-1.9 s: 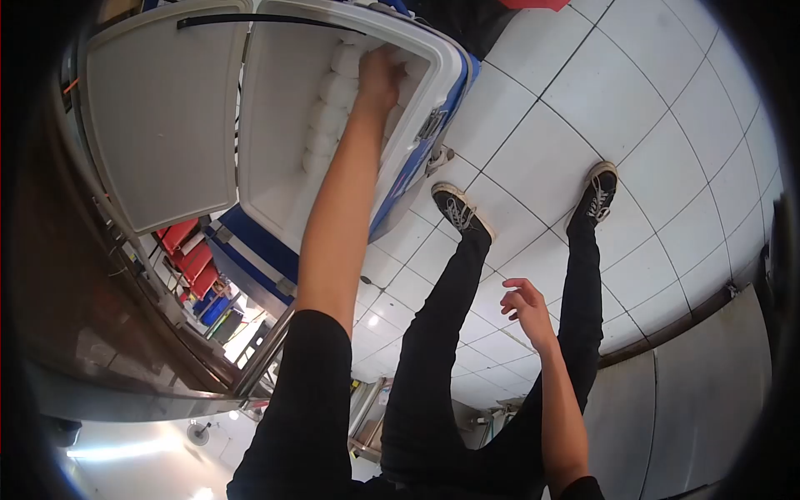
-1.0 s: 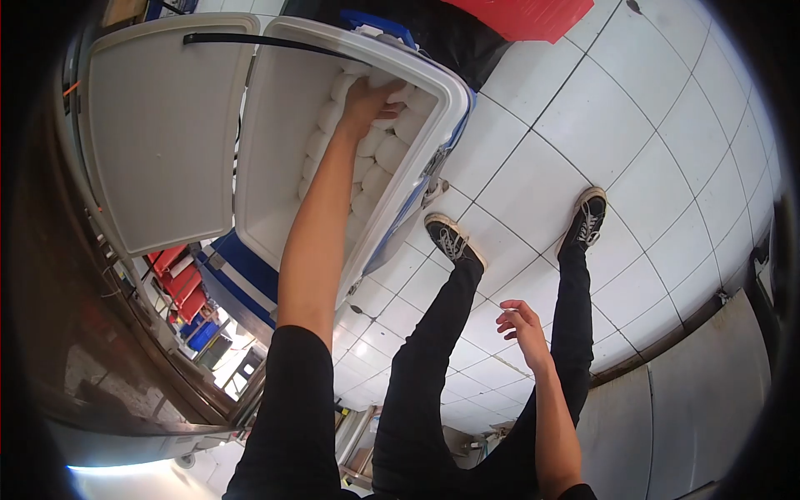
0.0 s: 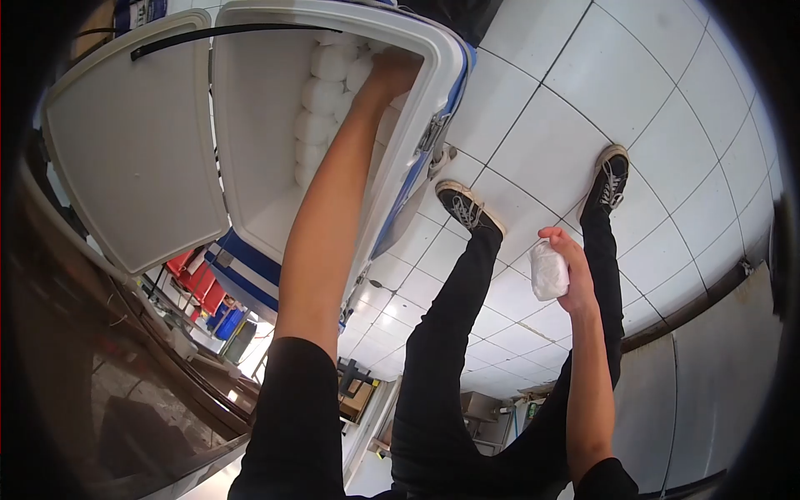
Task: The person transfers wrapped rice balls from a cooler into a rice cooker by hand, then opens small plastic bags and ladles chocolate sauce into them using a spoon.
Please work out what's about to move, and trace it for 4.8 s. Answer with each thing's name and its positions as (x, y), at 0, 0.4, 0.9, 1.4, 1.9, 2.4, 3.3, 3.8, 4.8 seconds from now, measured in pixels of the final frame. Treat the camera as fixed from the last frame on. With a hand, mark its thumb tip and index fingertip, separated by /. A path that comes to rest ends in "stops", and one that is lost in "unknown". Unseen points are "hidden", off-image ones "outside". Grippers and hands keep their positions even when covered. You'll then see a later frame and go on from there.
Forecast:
white wrapped rice ball: (549, 270) (550, 263) (541, 233) (513, 248) (545, 240) (517, 382) hidden hidden hidden
white wrapped rice ball: hidden hidden (460, 236) (546, 248) (573, 244) (535, 351) hidden hidden hidden
white wrapped rice ball: hidden hidden hidden hidden hidden (381, 363) outside (133, 479) (136, 486)
left hand: (435, 61)/(420, 47) (426, 75)/(403, 41) (499, 273)/(398, 232) (515, 289)/(488, 236) (365, 26)/(339, 9) (410, 389)/(331, 314) outside/(126, 496) (131, 473)/(125, 461) (134, 480)/(125, 467)
right hand: (555, 235)/(543, 234) (557, 227)/(544, 229) (554, 223)/(547, 195) (565, 255)/(539, 209) (596, 245)/(559, 212) (518, 382)/(514, 331) unknown

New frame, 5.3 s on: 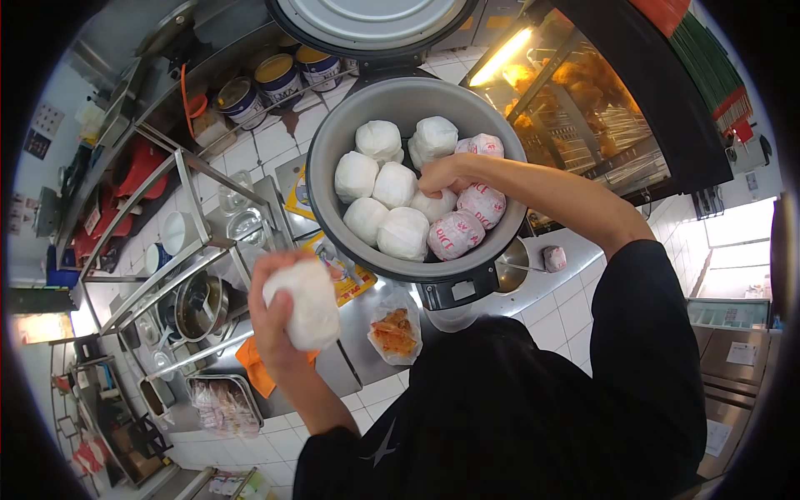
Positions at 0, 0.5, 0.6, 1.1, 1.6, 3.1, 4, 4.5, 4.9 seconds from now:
white wrapped rice ball: (304, 304) (379, 199) (365, 208) (356, 200) hidden hidden hidden hidden hidden
white wrapped rice ball: hidden hidden hidden hidden hidden (465, 370) (449, 372) (464, 362) (481, 347)
white wrapped rice ball: hidden hidden hidden hidden hidden hidden (441, 265) (458, 270) (483, 342)
left hand: (284, 294)/(293, 261) (394, 224)/(400, 209) (388, 225)/(392, 206) (372, 215)/(371, 184) (580, 367)/(564, 348) (474, 289)/(475, 287) (438, 267)/(449, 260) (457, 281)/(458, 262) (487, 347)/(485, 337)
right hand: (435, 196)/(431, 194) (488, 215)/(455, 190) (535, 266)/(497, 248) (567, 350)/(554, 333) (527, 375)/(518, 369) (464, 360)/(460, 356) (453, 364)/(449, 364) (469, 364)/(467, 358) (483, 351)/(476, 346)

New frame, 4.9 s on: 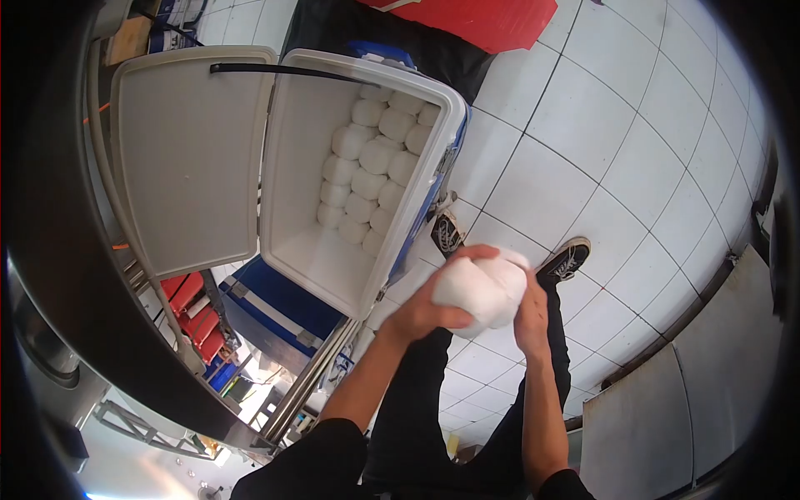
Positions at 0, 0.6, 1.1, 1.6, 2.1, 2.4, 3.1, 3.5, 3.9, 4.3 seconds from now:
white wrapped rice ball: (514, 266) (514, 309) (543, 299) (543, 307) (548, 301) (549, 298) (582, 308) outside hidden hidden
white wrapped rice ball: (469, 295) (494, 294) (520, 291) (520, 297) (528, 291) (526, 289) (557, 287) (624, 423) hidden hidden
white wrapped rice ball: (499, 285) (475, 286) (499, 288) (499, 295) (507, 288) (505, 286) (530, 277) (579, 394) hidden hidden
white wrapped rice ball: hidden hidden hidden (355, 150) (362, 146) (402, 159) (373, 154) (352, 325) outside (162, 489)
white wrapped rice ball: hidden hidden hidden hidden (379, 156) (382, 158) (390, 163) (388, 328) outside (156, 488)
white wrapped rice ball: hidden hidden hidden hidden hidden hidden (403, 168) (419, 332) outside (145, 487)
left hand: (471, 325)/(490, 256) (474, 302)/(469, 243) (363, 174)/(377, 146) (348, 173)/(358, 138) (367, 152)/(376, 144) (413, 167)/(414, 156) (368, 152)/(385, 145) (314, 324)/(353, 294) outside/(194, 499) (160, 492)/(141, 462)
right hand: (521, 281)/(500, 266) (515, 333)/(496, 286) (549, 314)/(523, 280) (547, 321)/(526, 288) (557, 316)/(534, 277) (556, 312)/(535, 276) (591, 318)/(565, 274) (660, 494)/(663, 394) unknown

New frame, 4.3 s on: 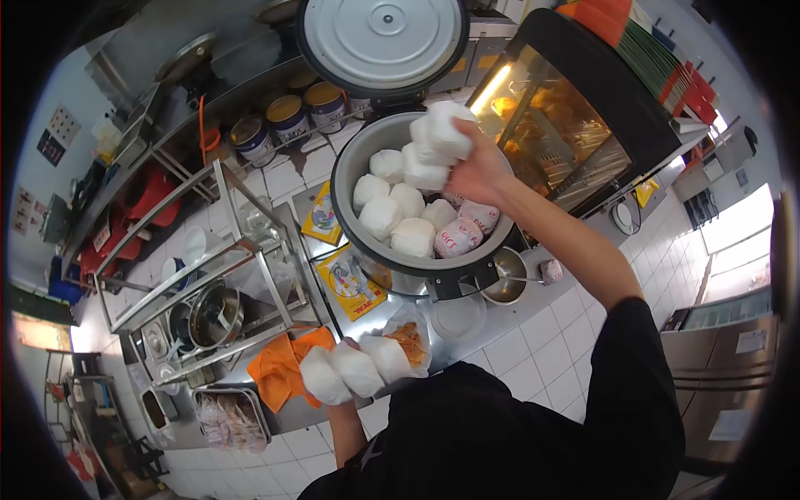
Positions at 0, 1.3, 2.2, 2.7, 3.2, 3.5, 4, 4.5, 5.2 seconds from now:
white wrapped rice ball: (450, 127) (407, 134) (415, 124) (424, 136) (432, 147) (440, 146) stops
white wrapped rice ball: (431, 141) (393, 153) stops
white wrapped rice ball: (424, 167) (371, 176) stops
white wrapped rice ball: (325, 376) (324, 368) (319, 370) (330, 375) (340, 376) (348, 301) (355, 191) (350, 201) (372, 185)
white wrapped rice ball: (356, 369) (350, 353) (345, 356) (360, 360) (372, 361) (388, 279) (391, 191) (387, 197) (407, 163)
white wrapped rice ball: (386, 357) (372, 336) (368, 338) (385, 342) (396, 345) (419, 261) (439, 182) (436, 214) (438, 212)
left hand: (323, 378)/(348, 339) (301, 385)/(316, 336) (292, 383)/(311, 338) (299, 385)/(317, 337) (308, 388)/(323, 338) (305, 318)/(346, 262) (335, 186)/(354, 168) (328, 197)/(347, 177) (356, 180)/(345, 178)
right hand: (457, 121)/(428, 130) (403, 126)/(406, 133) (419, 123)/(416, 122) (445, 154)/(427, 144) (446, 161)/(430, 142) (421, 223)/(407, 221) (451, 186)/(433, 169) (448, 208)/(439, 201) (410, 156)/(409, 151)

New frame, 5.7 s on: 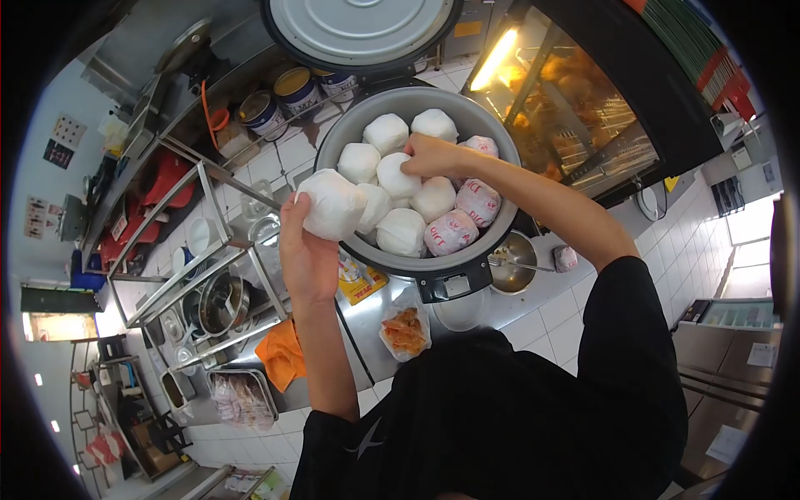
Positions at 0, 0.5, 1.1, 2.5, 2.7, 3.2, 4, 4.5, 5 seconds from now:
white wrapped rice ball: (330, 205) (332, 213) (328, 218) (435, 128) (422, 139) (421, 165) hidden hidden hidden
white wrapped rice ball: (398, 175) (394, 176) (398, 177) (414, 177) (414, 179) (413, 182) (402, 174) stops
left hand: (299, 197)/(307, 186) (301, 208)/(317, 187) (293, 216)/(308, 195) (417, 181)/(417, 154) (414, 188)/(413, 158) (409, 191)/(412, 164) (440, 226)/(438, 191) (487, 367)/(484, 367) (440, 297)/(452, 290)
right hand: (406, 172)/(405, 159) (399, 201)/(397, 156) (403, 200)/(409, 162) (452, 138)/(455, 116) (444, 148)/(441, 128) (441, 175)/(436, 169) (506, 229)/(499, 223) (491, 381)/(489, 392) (455, 393)/(453, 393)

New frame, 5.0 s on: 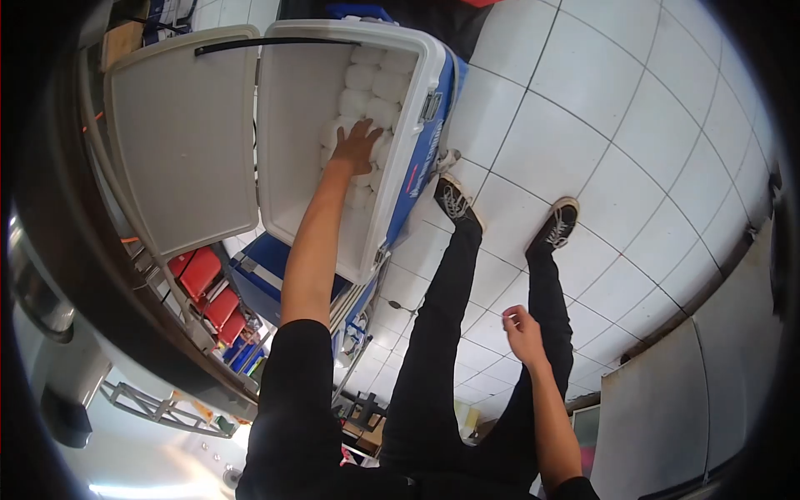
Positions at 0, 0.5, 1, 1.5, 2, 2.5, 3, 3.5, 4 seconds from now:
left hand: (363, 158)/(377, 126) (365, 180)/(384, 150) (379, 194)/(383, 141) (309, 493)/(364, 438) unknown

